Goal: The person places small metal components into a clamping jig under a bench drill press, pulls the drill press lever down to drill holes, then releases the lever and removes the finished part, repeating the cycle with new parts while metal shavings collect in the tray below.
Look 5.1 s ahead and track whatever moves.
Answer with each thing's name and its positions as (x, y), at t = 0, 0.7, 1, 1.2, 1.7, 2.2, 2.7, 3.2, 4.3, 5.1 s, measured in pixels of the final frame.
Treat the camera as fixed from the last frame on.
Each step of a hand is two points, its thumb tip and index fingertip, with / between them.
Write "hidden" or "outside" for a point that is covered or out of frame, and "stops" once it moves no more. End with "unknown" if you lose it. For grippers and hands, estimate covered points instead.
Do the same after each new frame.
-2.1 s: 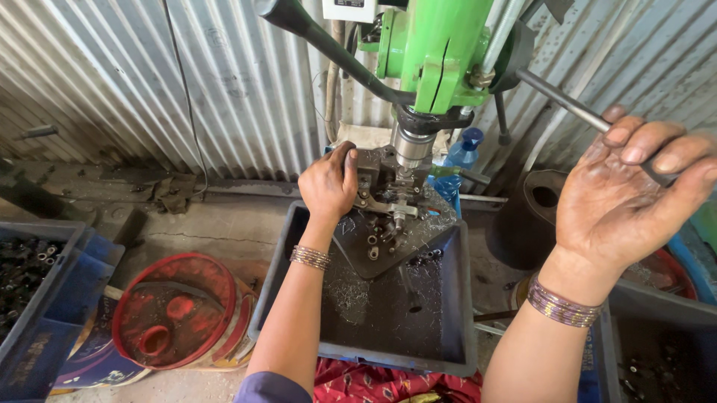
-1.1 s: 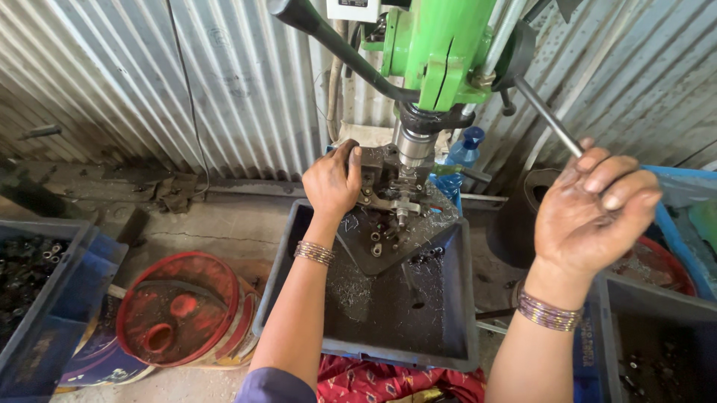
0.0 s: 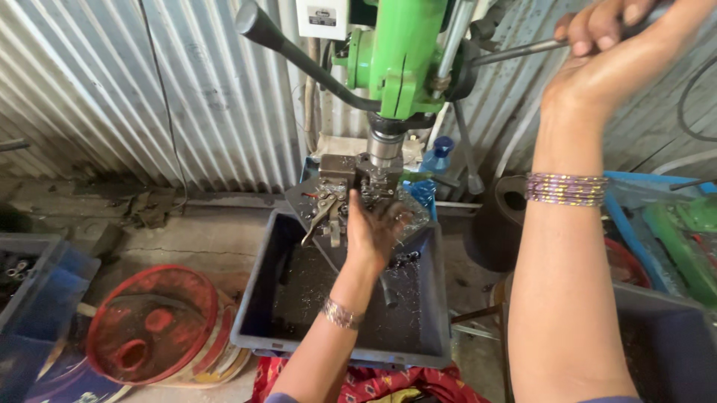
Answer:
drill press feed lever: (546, 47) (546, 44) (543, 43) (543, 43) (545, 42) (553, 39) (557, 38) (563, 48) (548, 91) (544, 99)
metal toggle clamp: (326, 215) (326, 215) (326, 215) (326, 215) (326, 215) (326, 215) (327, 205) (355, 203) stops
small dark metal part: (382, 209) (453, 232) hidden hidden hidden hidden hidden hidden hidden hidden
small dark metal part: hidden hidden hidden (392, 197) (377, 200) (376, 183) (378, 180) hidden hidden hidden
left hand: (351, 194)/(369, 186) (446, 258)/(455, 231) (391, 219)/(398, 206) (403, 214)/(395, 200) (375, 202)/(378, 197) (374, 186)/(383, 189) (323, 185)/(316, 172) (346, 163)/(328, 145) (342, 157)/(332, 148) (339, 157)/(330, 149)
right hand: (700, 5)/(621, 42) (713, 1)/(620, 40) outside/(617, 39) outside/(618, 37) (707, 1)/(624, 34) outside/(636, 25) outside/(637, 43) (637, 46)/(630, 87) (595, 137)/(583, 171) (599, 146)/(577, 177)

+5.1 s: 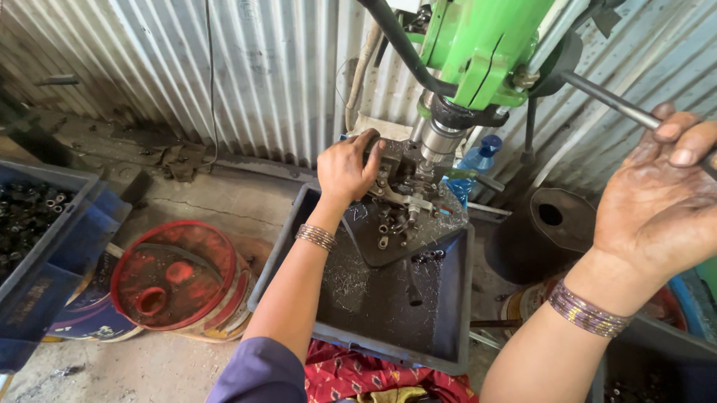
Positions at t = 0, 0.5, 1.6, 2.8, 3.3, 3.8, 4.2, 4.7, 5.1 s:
drill press feed lever: (636, 113) (633, 116) (628, 121) (618, 132) (595, 140) (662, 78) (659, 54) (653, 50) (648, 49)
metal toggle clamp: (387, 193) (386, 191) (387, 192) (386, 192) (385, 191) (367, 190) (361, 201) stops
small dark metal part: hidden hidden hidden hidden hidden hidden (421, 200) (474, 231) (514, 254)
left hand: (383, 142)/(374, 133) (382, 142)/(375, 133) (381, 142)/(374, 133) (381, 142)/(374, 133) (381, 142)/(374, 132) (345, 154)/(346, 166) (407, 211)/(424, 208) (430, 208)/(438, 203) (511, 257)/(500, 247)
right hand: (695, 176)/(656, 206) (702, 182)/(658, 209) (707, 192)/(656, 212) outside/(655, 215) (695, 220)/(632, 227) outside outside outside outside

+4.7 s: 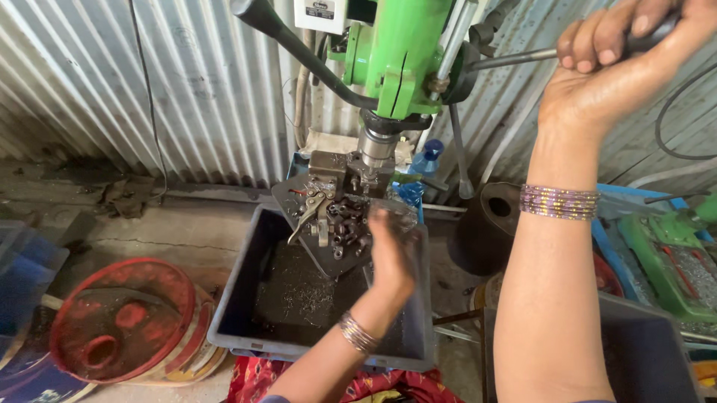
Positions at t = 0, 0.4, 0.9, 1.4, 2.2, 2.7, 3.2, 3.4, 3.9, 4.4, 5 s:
drill press feed lever: (542, 55) (538, 54) (538, 52) (541, 51) (550, 51) (552, 59) (543, 98) (540, 100) (534, 105) (532, 108) (531, 111)
metal toggle clamp: (314, 214) (314, 214) (314, 214) (314, 214) (329, 213) (338, 202) stops
small dark metal part: (424, 229) (463, 245) hidden hidden hidden hidden hidden hidden hidden hidden hidden
small dark metal part: hidden hidden (381, 201) (353, 205) (371, 177) hidden hidden hidden hidden hidden hidden
left hand: (382, 213)/(390, 207) (463, 249)/(452, 241) (402, 216)/(398, 204) (361, 200)/(359, 194) (313, 173)/(302, 160) (331, 155)/(318, 146) (331, 154)/(319, 147) (327, 153)/(318, 147) (324, 152)/(317, 146) stops
right hand: (707, 14)/(627, 57) (698, 20)/(619, 57) (689, 19)/(612, 57) (697, 21)/(625, 52) (666, 17)/(628, 62) (646, 59)/(618, 99) (610, 133)/(585, 167) (606, 141)/(579, 173) (599, 150)/(571, 180) (599, 155)/(567, 184) (603, 157)/(567, 185)

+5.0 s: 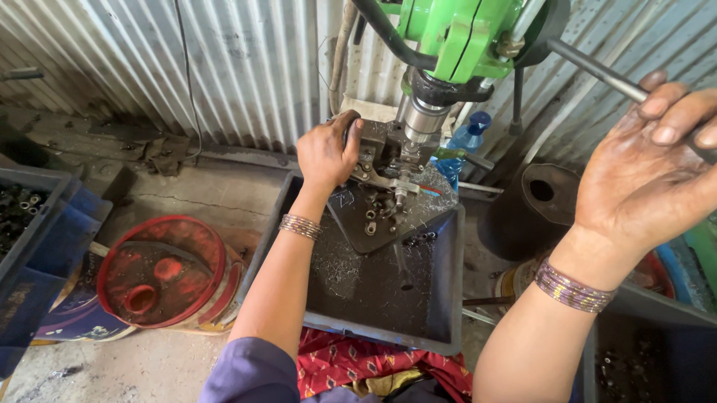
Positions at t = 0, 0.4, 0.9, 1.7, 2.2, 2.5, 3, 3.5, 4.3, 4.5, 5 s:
drill press feed lever: (618, 83) (616, 85) (613, 89) (604, 97) (592, 105) (584, 101) (640, 17) (634, 14) stops
metal toggle clamp: (372, 177) (372, 177) (371, 178) (370, 177) (373, 176) (371, 175) (342, 187) stops
small dark metal part: hidden hidden hidden hidden hidden hidden (396, 176) (447, 204) hidden hidden hidden
small dark metal part: hidden hidden hidden hidden hidden hidden hidden hidden hidden (405, 193) (383, 174)
left hand: (359, 121)/(354, 113) (360, 120)/(354, 114) (358, 120)/(353, 114) (358, 120)/(354, 115) (359, 121)/(354, 115) (359, 120)/(335, 129) (378, 186)/(382, 175) (436, 199)/(442, 185) (415, 223)/(416, 208) (418, 196)/(413, 187) (391, 172)/(382, 165)
right hand: (709, 144)/(651, 175) (711, 149)/(650, 177) (712, 154)/(646, 179) (716, 162)/(644, 182) (711, 177)/(633, 190) outside/(638, 180) outside outside outside outside outside

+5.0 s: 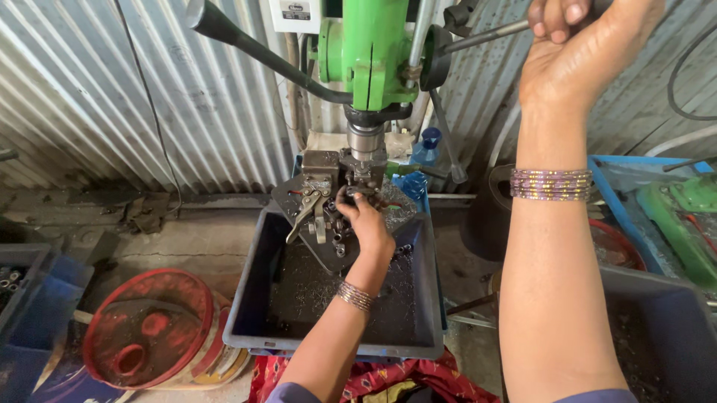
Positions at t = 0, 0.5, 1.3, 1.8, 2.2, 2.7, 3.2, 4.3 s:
drill press feed lever: (513, 28) (516, 28) (518, 56) (517, 85) (517, 87) (517, 92) (515, 96) (509, 102)
metal toggle clamp: (310, 213) (310, 213) (335, 200) stops
small dark metal part: (352, 195) (360, 181) hidden hidden hidden hidden hidden hidden
left hand: (359, 192)/(350, 187) (351, 211)/(352, 197) (323, 154)/(312, 146) (316, 151)/(313, 149) stops
right hand: outside/(592, 7) outside/(591, 30) (656, 47)/(587, 93) (627, 115)/(567, 148) (616, 126)/(560, 157) (614, 134)/(557, 164) (612, 138)/(555, 165) (609, 148)/(553, 174)

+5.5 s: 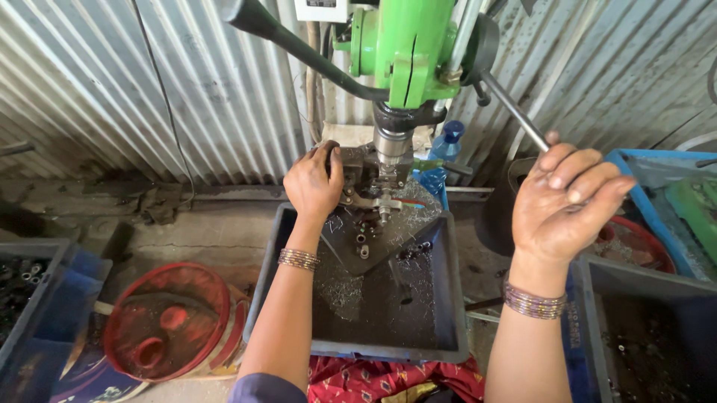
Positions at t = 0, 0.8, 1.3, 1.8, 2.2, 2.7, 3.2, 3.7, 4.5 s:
drill press feed lever: (524, 121) (578, 28) (552, 23) (547, 20) (546, 22) (550, 20) (555, 20) (558, 20) (561, 18)
metal toggle clamp: (356, 199) (333, 211) stops
small dark metal part: hidden hidden (374, 193) (516, 283) hidden hidden hidden hidden hidden
small dark metal part: (364, 251) (364, 251) (364, 251) (364, 251) (364, 251) (382, 266) (416, 226) (376, 197) (388, 194)
left hand: (335, 148)/(333, 144) (312, 210)/(304, 211) (354, 185)/(374, 175) (515, 286)/(505, 264) (379, 265)/(352, 255) (385, 265)/(381, 263) (412, 234)/(416, 223) (376, 192)/(379, 191) (387, 202)/(373, 192)
right hand: (644, 179)/(578, 197) outside/(692, 13) outside/(651, 3) outside/(643, 3) outside/(639, 1) outside outside/(656, 2) outside/(657, 7) outside/(656, 11)

